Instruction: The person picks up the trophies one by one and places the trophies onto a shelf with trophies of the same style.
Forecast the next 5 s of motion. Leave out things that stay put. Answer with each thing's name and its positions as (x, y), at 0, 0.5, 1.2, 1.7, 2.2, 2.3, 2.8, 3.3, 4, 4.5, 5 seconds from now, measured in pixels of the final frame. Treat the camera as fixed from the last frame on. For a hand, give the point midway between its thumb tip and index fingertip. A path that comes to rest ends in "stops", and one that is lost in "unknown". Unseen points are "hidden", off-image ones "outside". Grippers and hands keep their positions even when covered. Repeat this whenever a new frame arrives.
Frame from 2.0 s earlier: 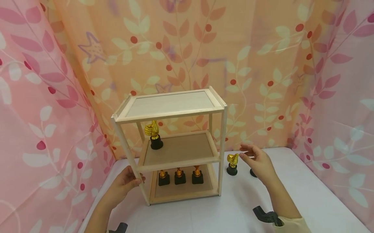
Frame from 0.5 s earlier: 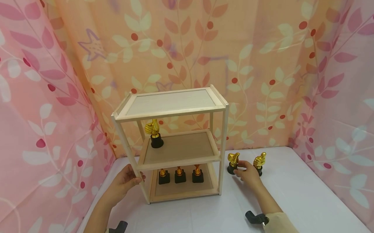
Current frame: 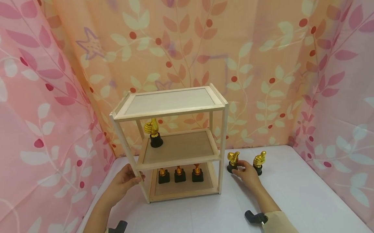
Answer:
gold thumbs-up trophy with round black base: (233, 162) (233, 162) (233, 156) (238, 147) (243, 145) (244, 145) (245, 147) (235, 153) (199, 154) (182, 146) (178, 134)
right hand: (235, 167) (234, 166) (233, 160) (238, 152) (244, 150) (244, 151) (244, 155) (235, 161) (200, 161) (183, 151) (179, 140)

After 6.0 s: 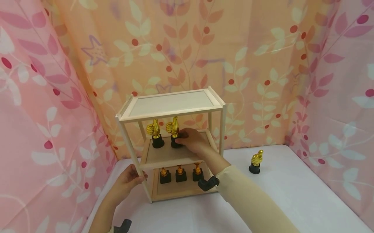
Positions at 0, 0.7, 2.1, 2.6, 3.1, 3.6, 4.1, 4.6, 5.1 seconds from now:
right hand: (176, 136) (175, 135) (181, 134) (186, 142) (198, 154) (219, 161) (239, 152) (255, 146) (266, 142)

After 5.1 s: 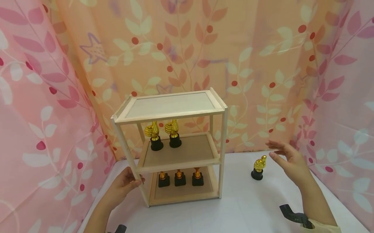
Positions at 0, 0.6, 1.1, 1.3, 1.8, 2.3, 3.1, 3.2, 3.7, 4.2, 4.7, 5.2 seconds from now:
gold thumbs-up trophy with round black base: (258, 168) (258, 168) (258, 168) (258, 168) (258, 168) (259, 167) (259, 168) (259, 168) (261, 161) (264, 154) (261, 149) (259, 147)
right hand: (270, 148) (271, 153) (269, 161) (267, 166) (263, 169) (260, 172) (258, 172) (259, 172) (261, 166) (262, 159) (260, 154) (259, 153)

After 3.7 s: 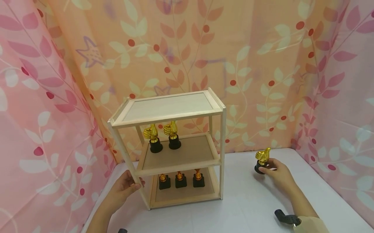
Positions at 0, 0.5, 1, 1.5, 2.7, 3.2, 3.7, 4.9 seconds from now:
gold thumbs-up trophy with round black base: (262, 161) (264, 154) (261, 149) (259, 147) (254, 150) (244, 155) (231, 158) (191, 146)
right hand: (262, 165) (263, 158) (261, 154) (260, 153) (254, 157) (244, 164) (232, 166) (190, 153)

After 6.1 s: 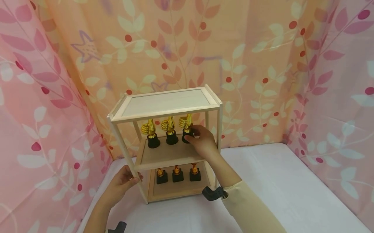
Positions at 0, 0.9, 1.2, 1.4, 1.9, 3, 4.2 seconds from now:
right hand: (187, 132) (189, 131) (190, 132) (190, 131) (189, 131) (191, 133) (200, 157)

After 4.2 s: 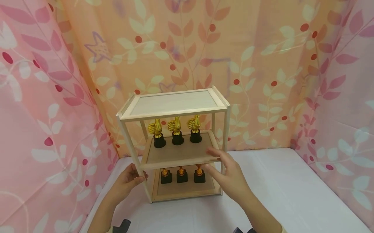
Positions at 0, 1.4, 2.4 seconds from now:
right hand: (205, 159) (234, 165) (241, 159)

